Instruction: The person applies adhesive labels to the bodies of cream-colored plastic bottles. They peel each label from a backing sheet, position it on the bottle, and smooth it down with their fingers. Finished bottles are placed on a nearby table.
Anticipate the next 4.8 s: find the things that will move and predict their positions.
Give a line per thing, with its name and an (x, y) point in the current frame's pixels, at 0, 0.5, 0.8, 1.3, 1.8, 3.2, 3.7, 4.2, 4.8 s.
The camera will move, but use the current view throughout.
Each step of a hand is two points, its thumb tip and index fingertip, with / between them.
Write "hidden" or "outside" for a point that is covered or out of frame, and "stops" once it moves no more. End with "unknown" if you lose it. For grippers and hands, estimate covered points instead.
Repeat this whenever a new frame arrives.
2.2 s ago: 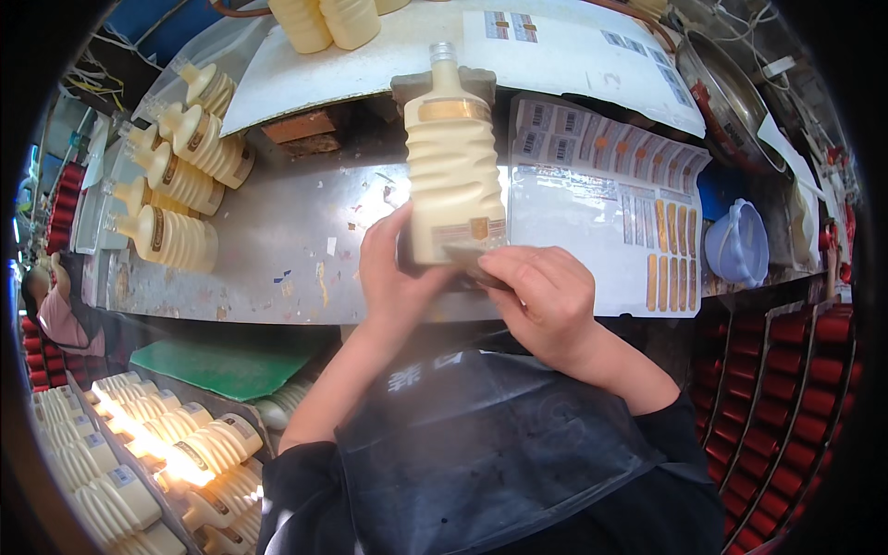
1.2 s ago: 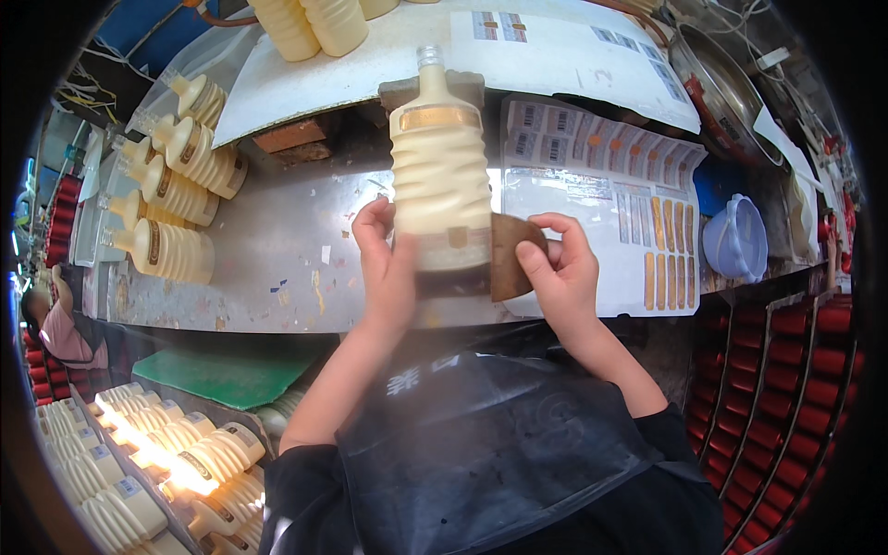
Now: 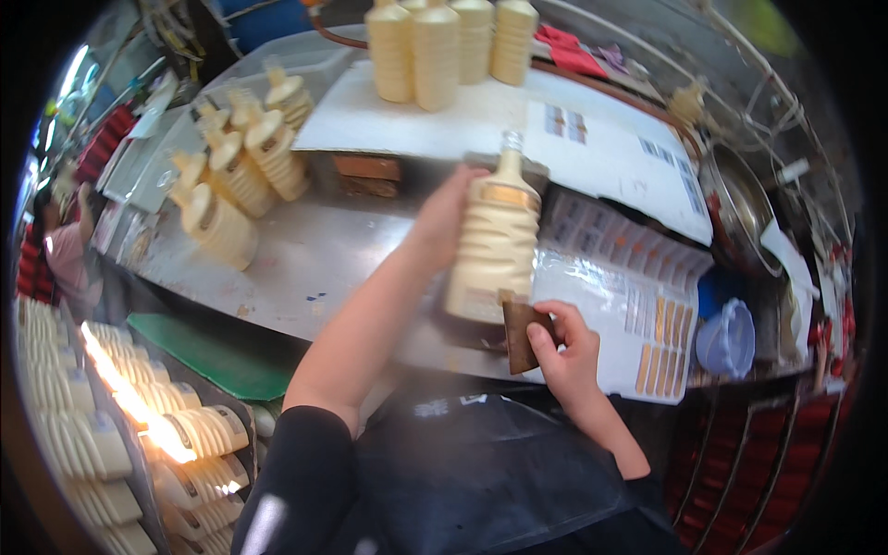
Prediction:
cream ribbed bottle with gold label: (495, 247) (401, 236) (273, 210) (248, 215) stops
cream ribbed bottle: (436, 58) (436, 58) (436, 58) (436, 58) (439, 62) (480, 250) (497, 244) stops
flat brown scraper card: (524, 336) (596, 310) (613, 310) (590, 298) (592, 304) (597, 403) (598, 389) (598, 394) (596, 402)
narrow silvery label strip: (631, 311) (631, 311) (631, 311) (631, 311) (631, 311) (631, 311) (628, 310) (600, 348) (588, 307)
left hand: (470, 167)/(497, 176) (339, 157)/(350, 164) (254, 158)/(238, 170) (368, 38)/(330, 10) (452, 7)/outside (481, 242)/(441, 184) (540, 336)/(562, 319) (557, 359)/(573, 349) (572, 317)/(581, 296)
right hand: (540, 326)/(543, 307) (610, 299)/(611, 281) (625, 300)/(625, 285) (601, 288)/(602, 273) (602, 293)/(596, 277) (610, 365)/(611, 359) (618, 357)/(625, 334) (574, 395)/(586, 371) (594, 335)/(577, 306)

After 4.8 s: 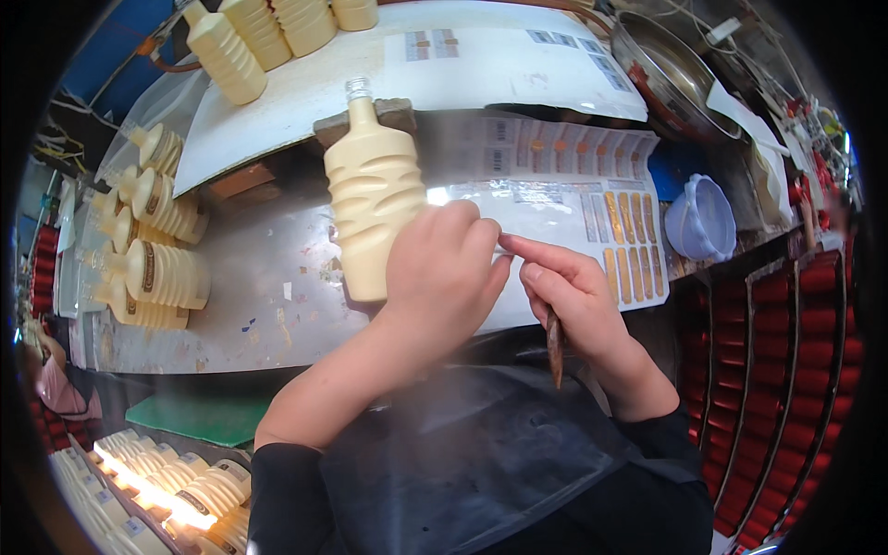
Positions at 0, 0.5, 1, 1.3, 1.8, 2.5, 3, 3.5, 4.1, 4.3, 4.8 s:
flat brown scraper card: (555, 347) (474, 256) (437, 216) (438, 213) (439, 216) (450, 213) (444, 220) (446, 216) (450, 226) (450, 245) (441, 250)
narrow silvery label strip: (501, 246) (386, 174) (359, 157) (364, 155) (367, 155) (370, 153) (372, 154) (374, 150) (366, 150) stops
left hand: (494, 258)/(492, 233) (373, 185)/(370, 179) (331, 163)/(334, 159) (350, 158)/(346, 155) (351, 159)/(343, 156) (351, 167)/(339, 150) unknown
right hand: (527, 271)/(499, 242) (423, 182)/(412, 189) (405, 154)/(412, 160) (409, 153)/(414, 156) (410, 156)/(417, 158) (411, 135)/(402, 141) (402, 148)/(400, 145) (416, 135)/(399, 138) (421, 155)/(399, 150) (423, 167)/(405, 150) (432, 174)/(422, 151)

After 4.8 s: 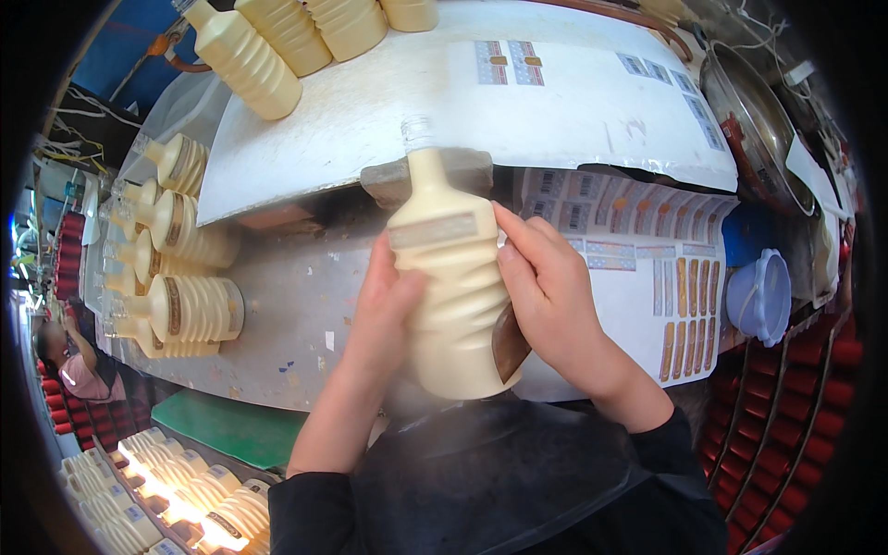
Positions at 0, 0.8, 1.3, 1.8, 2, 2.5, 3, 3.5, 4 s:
flat brown scraper card: (509, 343) (543, 307) (528, 294) (544, 285) (525, 295) (526, 296) (540, 234) (424, 272) (394, 258)
left hand: (424, 266)/(415, 214) (438, 253)/(395, 201) (403, 215)/(408, 205) (391, 214)/(407, 204) (398, 215)/(407, 204) (397, 216)/(404, 205) (367, 208)/(406, 201) (356, 207)/(421, 201) (348, 209)/(417, 198)
right hand: (508, 251)/(496, 212) (521, 219)/(505, 191) (489, 203)/(481, 202) (503, 190)/(482, 195) (489, 200)/(475, 195) (485, 206)/(473, 204) (546, 166)/(520, 166) (471, 287)/(443, 280) (435, 303)/(403, 279)

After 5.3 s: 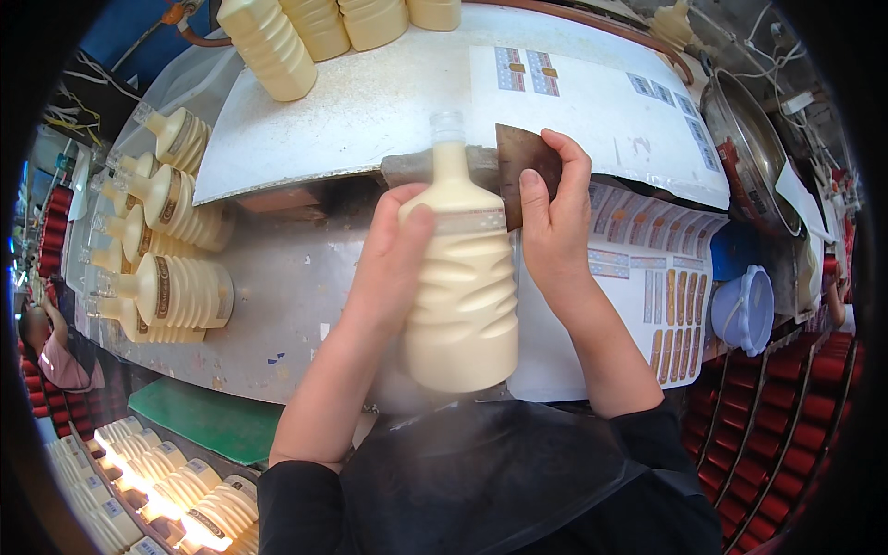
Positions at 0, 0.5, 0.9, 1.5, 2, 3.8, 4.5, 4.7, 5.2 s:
flat brown scraper card: (524, 169) (487, 159) (444, 157) (533, 170) (544, 194) (572, 275) (525, 296) stops
narrow silvery label strip: (465, 219) (465, 219) (465, 219) (465, 219) (465, 219) (465, 219) (465, 219) (460, 229) (488, 227)
left hand: (419, 199)/(432, 191) (487, 270)/(436, 207) (501, 268)/(433, 206) (474, 269)/(440, 212) (490, 266)/(446, 207) (412, 266)/(415, 216) (437, 272)/(421, 215) (449, 272)/(424, 214) (459, 228)/(467, 204)
right hand: (529, 172)/(547, 134) (500, 166)/(508, 115) (465, 165)/(460, 107) (541, 179)/(550, 137) (562, 201)/(562, 165) (578, 236)/(561, 227) (507, 224)/(500, 205) (507, 229)/(504, 216) (507, 226)/(501, 215)

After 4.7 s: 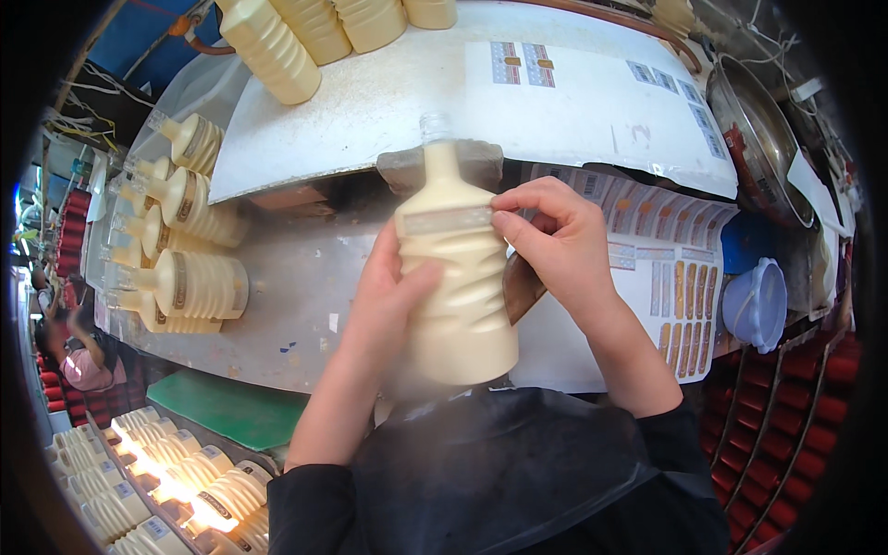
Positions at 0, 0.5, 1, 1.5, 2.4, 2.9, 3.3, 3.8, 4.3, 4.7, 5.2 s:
cream ribbed bottle: (455, 280) (460, 280) (460, 280) (460, 280) (460, 280) (460, 280) (463, 276) (449, 279) (468, 280) stops
flat brown scraper card: (520, 286) (516, 287) (514, 292) (521, 298) (516, 296) (518, 295) (567, 278) (574, 281) (582, 285) (589, 289) (532, 295)
narrow silvery label strip: (448, 219) (472, 216) (475, 217) (490, 211) (484, 208) (458, 216) (464, 217) (446, 222) (426, 227) (407, 232) (438, 224)
left hand: (443, 262)/(424, 207) (452, 219)/(458, 195) (454, 214)/(466, 194) (469, 212)/(476, 201) (470, 212)/(470, 204) (441, 202)/(450, 182) (400, 205)/(427, 189) (389, 217)/(413, 196) (407, 221)/(427, 196) (399, 217)/(433, 194) (424, 214)/(429, 199)
right hand: (502, 220)/(499, 207) (501, 216)/(496, 206) (500, 220)/(500, 212) (499, 225)/(512, 204) (490, 215)/(492, 204) (488, 213)/(494, 212) (510, 188)/(513, 187) (769, 149)/(773, 158) (782, 123)/(790, 132) (516, 171)/(512, 180) (501, 207)/(500, 215)

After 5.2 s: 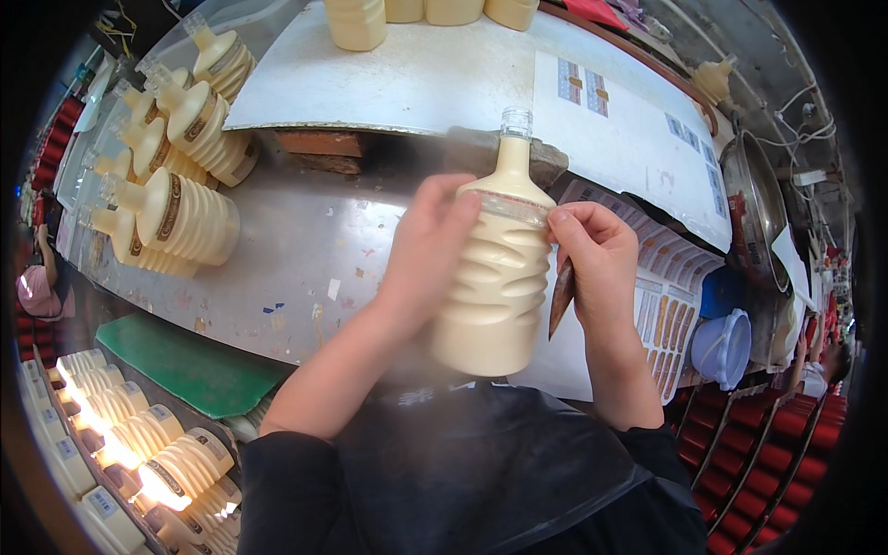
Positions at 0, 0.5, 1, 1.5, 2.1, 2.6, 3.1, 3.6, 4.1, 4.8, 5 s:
cream ribbed bottle: (495, 271) (497, 270) (500, 276) (503, 275) (502, 275) (495, 275) (485, 276) (480, 276) stops
flat brown scraper card: (562, 296) (574, 279) (558, 295) (557, 295) (573, 297) (561, 306) (553, 307) (548, 308) (562, 303) (539, 310) (541, 308)
narrow silvery label strip: (511, 208) (511, 211) (510, 211) (509, 213) (517, 214) (510, 217) (496, 216) (492, 217) (485, 215) (488, 216) (495, 216)
left hand: (473, 196)/(473, 184) (455, 188)/(470, 184) (449, 187)/(481, 182) (452, 189)/(481, 183) (461, 192)/(477, 185) (471, 198)/(472, 186) (456, 195)/(462, 184) (449, 195)/(459, 184) (441, 188)/(457, 176) (467, 197)/(465, 178) (468, 197)/(466, 179)
right hand: (553, 209)/(548, 216) (575, 197)/(574, 192) (523, 203)/(543, 191) (521, 207)/(544, 196) (547, 199)/(542, 197) (537, 211)/(531, 201) (540, 207)/(528, 196) (533, 210)/(522, 199) (558, 207)/(539, 199) (518, 213)/(522, 202) (545, 199)/(528, 204)

